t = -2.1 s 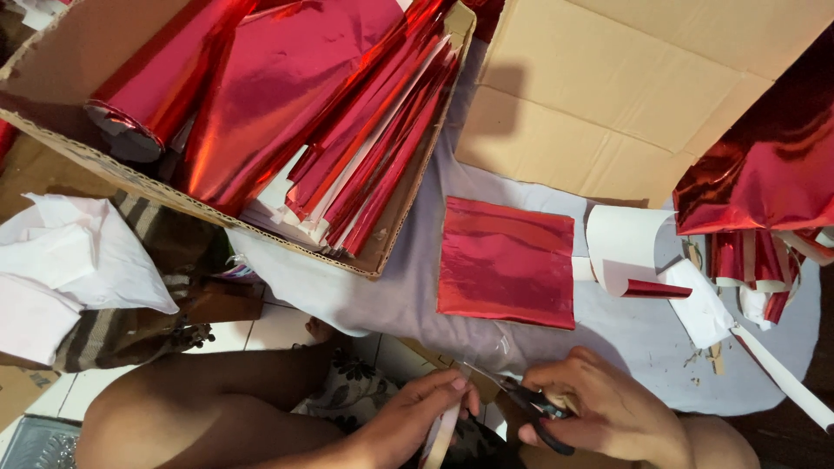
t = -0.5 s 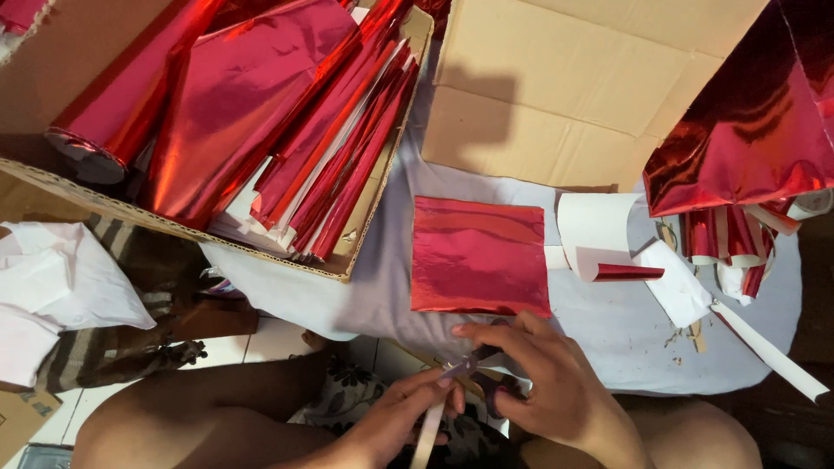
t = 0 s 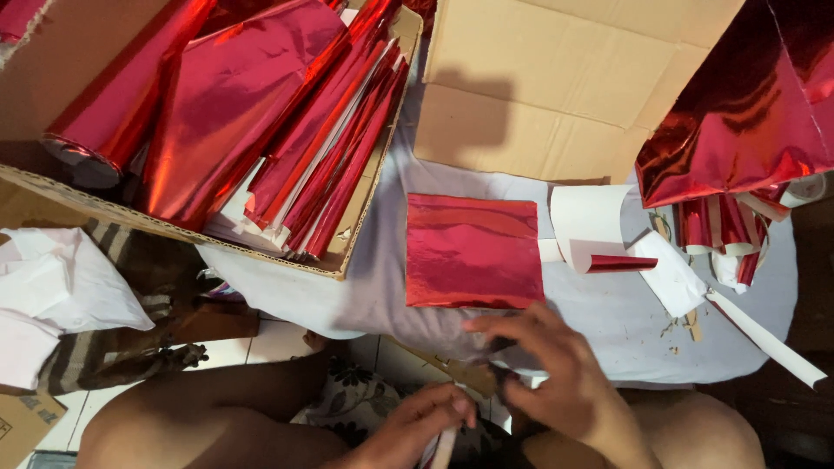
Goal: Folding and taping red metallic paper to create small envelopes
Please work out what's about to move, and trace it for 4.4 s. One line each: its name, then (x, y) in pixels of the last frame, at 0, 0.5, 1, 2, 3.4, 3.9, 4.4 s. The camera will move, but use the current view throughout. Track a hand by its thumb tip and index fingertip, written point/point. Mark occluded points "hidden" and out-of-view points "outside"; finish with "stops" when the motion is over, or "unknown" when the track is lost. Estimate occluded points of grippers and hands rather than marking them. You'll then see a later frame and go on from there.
black and pink scissors: (502, 371) (569, 386) (594, 356) (587, 417) (602, 394) (631, 399) (594, 372)
roll of clear tape: (443, 444) (508, 425) (520, 418) (501, 435) (519, 439) (537, 444) (529, 443)
left hand: (457, 405)/(467, 426) (536, 462)/(530, 412) (543, 438)/(537, 400) (524, 418)/(529, 415) (539, 453)/(544, 430) (553, 457)/(547, 427) (549, 410)/(557, 418)
right hand: (506, 381)/(473, 327) (539, 395)/(545, 371) (586, 366)/(572, 345) (596, 457)/(589, 421) (562, 435)/(568, 396) (590, 416)/(595, 396) (601, 389)/(587, 351)

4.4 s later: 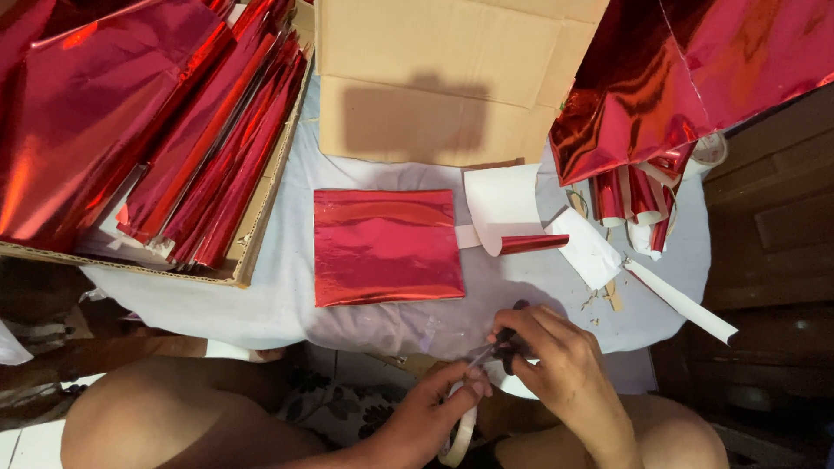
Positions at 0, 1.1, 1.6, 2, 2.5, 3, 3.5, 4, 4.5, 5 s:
black and pink scissors: (509, 344) (524, 397) (523, 397) (588, 406) (580, 280) (607, 276) (620, 272) (600, 261) stops
roll of clear tape: (459, 425) (461, 429) (460, 429) (471, 447) (575, 313) (600, 289) (583, 274) (565, 258) stops
folded white paper: (585, 249) (585, 249) (585, 249) (585, 249) (585, 249) (595, 226) (594, 230) (578, 226) stops
left hand: (475, 388)/(485, 395) (473, 373)/(487, 399) (473, 373)/(487, 402) (489, 409)/(498, 425) (573, 346)/(617, 287) (602, 311)/(620, 241) (607, 325)/(625, 252) (445, 248)/(445, 233) (441, 300)/(470, 287) (444, 325)/(460, 315)
right hand: (520, 360)/(499, 325) (530, 427)/(539, 415) (530, 422)/(545, 425) (599, 434)/(576, 428) (603, 313)/(597, 269) (640, 284)/(636, 265) (648, 275)/(649, 261) (522, 289)/(509, 271) (503, 341)/(496, 324) (499, 338)/(496, 329)

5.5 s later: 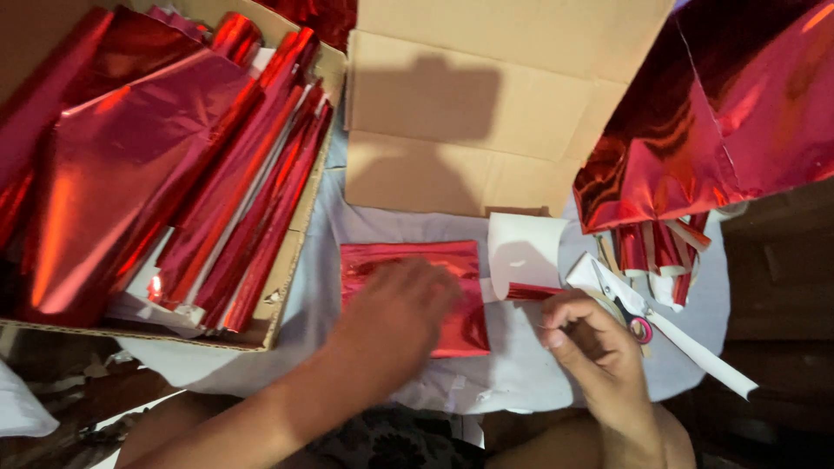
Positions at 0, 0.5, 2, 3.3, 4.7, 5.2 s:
red foil-wrapped cardboard square: (414, 298) (423, 306) (512, 235) (470, 288) (496, 248) (438, 278)
small white paper strip: (489, 289) (489, 289) (489, 289) (504, 289) hidden (485, 342)
left hand: (437, 322)/(456, 283) (395, 278)/(397, 250) (480, 262)/(494, 233) (413, 284)/(424, 258) (430, 314)/(420, 246) (406, 327)/(425, 296)
right hand: (549, 339)/(548, 329) (531, 337)/(537, 318) (596, 281)/(724, 251) (562, 324)/(653, 287) (552, 301)/(624, 244) (515, 319)/(647, 357)

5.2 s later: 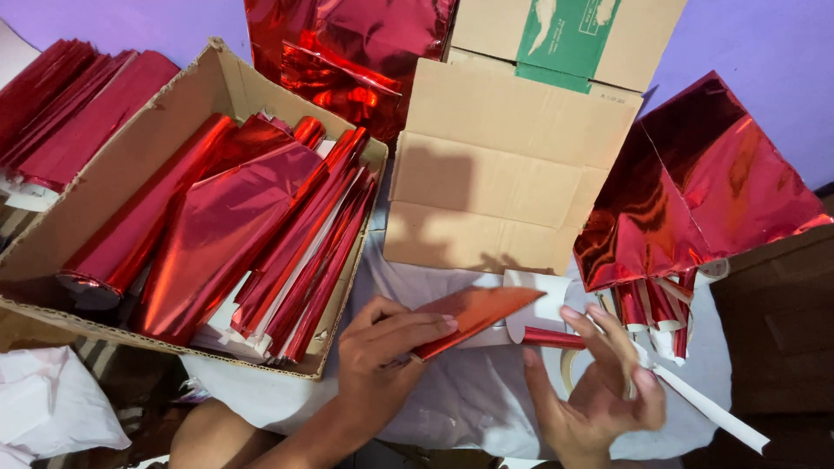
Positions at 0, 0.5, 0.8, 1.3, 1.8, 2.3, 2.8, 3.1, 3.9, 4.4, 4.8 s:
red foil-wrapped cardboard square: (463, 319) (445, 324) (455, 333) (453, 336) (448, 338) (451, 344) (457, 356) (454, 353) (448, 354) (450, 367) (455, 354)
left hand: (436, 356)/(453, 326) (439, 330)/(442, 309) (440, 342)/(445, 320) (436, 344)/(441, 327) (429, 341)/(432, 322) (432, 347)/(433, 327) (437, 369)/(451, 350) (428, 370)/(446, 347) (437, 365)/(445, 345) (434, 380)/(450, 354) (434, 368)/(449, 344)
right hand: (528, 352)/(629, 370) (496, 308)/(539, 251) (515, 339)/(556, 267) (541, 366)/(547, 352) (543, 363)/(558, 351) (535, 355)/(548, 345) (536, 368)/(554, 348) (532, 367)/(576, 316) (535, 352)/(554, 349) (535, 373)/(545, 355) (526, 369)/(527, 353)

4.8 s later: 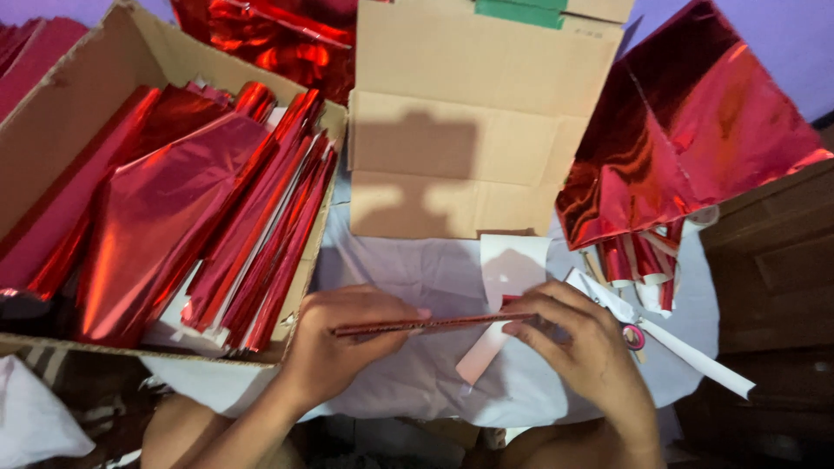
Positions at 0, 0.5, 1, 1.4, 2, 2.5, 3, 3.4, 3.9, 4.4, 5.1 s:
red foil-wrapped cardboard square: (433, 323) (450, 319) (453, 325) (453, 329) (449, 339) (450, 345) (452, 362) (445, 343) (429, 318) (442, 340) (447, 356)
left hand: (408, 341)/(423, 314) (429, 330)/(436, 306) (431, 330)/(437, 309) (433, 338)/(442, 321) (428, 347)/(436, 325) (421, 357)/(438, 338) (418, 371)/(442, 353) (417, 355)/(437, 335) (406, 329)/(410, 306) (425, 348)/(431, 329) (433, 370)/(444, 350)
right hand: (509, 333)/(510, 316) (475, 395)/(462, 371) (490, 404)/(487, 394) (545, 406)/(550, 397) (533, 371)/(549, 351) (514, 363)/(536, 335) (512, 360)/(526, 353) (505, 316)/(496, 302) (518, 343)/(528, 344) (510, 412)/(505, 407) (523, 390)/(529, 373)

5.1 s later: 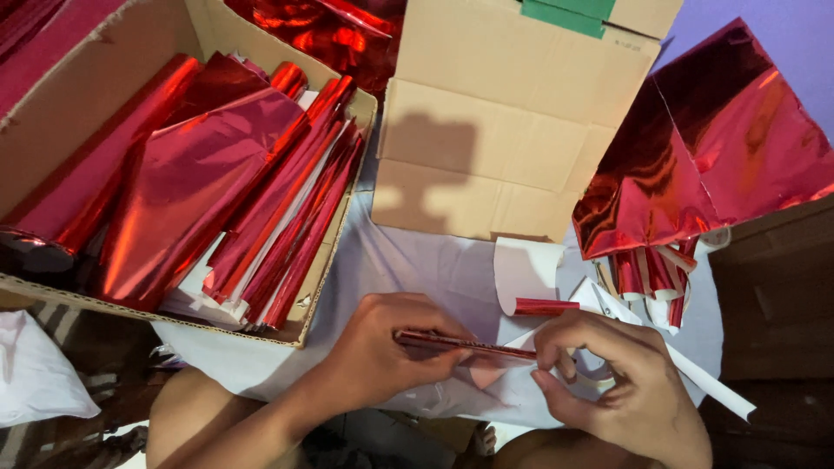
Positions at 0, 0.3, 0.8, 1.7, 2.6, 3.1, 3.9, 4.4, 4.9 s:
red foil-wrapped cardboard square: (469, 348) (473, 349) (483, 379) (456, 312) (478, 324) (474, 337) (459, 351) (477, 379) (487, 370)
left hand: (455, 360)/(467, 342) (453, 364)/(465, 343) (447, 391)/(480, 374) (423, 331)/(436, 303) (451, 335)/(463, 316) (449, 335)/(452, 310) (448, 354)/(450, 334) (470, 386)/(469, 372) (469, 378)/(476, 360)
right hand: (541, 387)/(551, 370) (520, 382)/(544, 363) (526, 361)/(524, 356) (496, 336)/(497, 334) (460, 420)/(458, 415) (533, 395)/(543, 377) (475, 350)/(494, 334) (487, 358)/(491, 355) (481, 334)/(468, 320)

